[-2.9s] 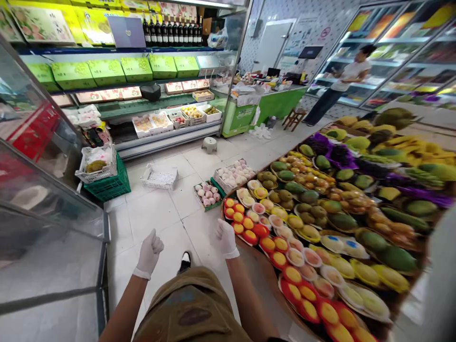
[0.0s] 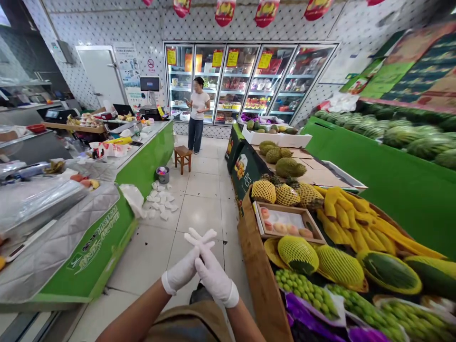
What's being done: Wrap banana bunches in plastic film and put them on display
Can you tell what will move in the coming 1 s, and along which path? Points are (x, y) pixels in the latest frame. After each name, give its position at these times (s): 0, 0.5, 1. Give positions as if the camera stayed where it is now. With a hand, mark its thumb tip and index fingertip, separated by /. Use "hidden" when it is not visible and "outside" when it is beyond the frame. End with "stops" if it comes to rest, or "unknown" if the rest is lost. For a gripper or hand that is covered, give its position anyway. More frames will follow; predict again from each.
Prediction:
right hand: (192, 260)/(184, 236) (218, 180)/(210, 171) (237, 144)/(233, 152)

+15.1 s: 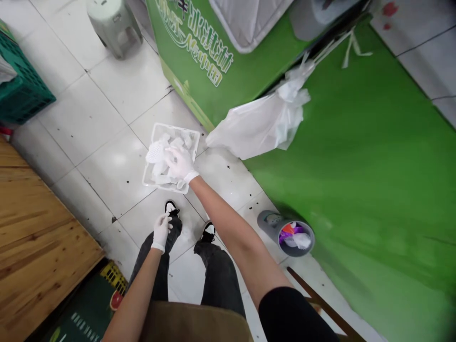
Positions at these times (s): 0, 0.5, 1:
bunch of white foam fruit wrappers: (162, 155) (171, 165) (171, 165)
right hand: (167, 158)/(165, 148) (288, 290)/(277, 279) unknown

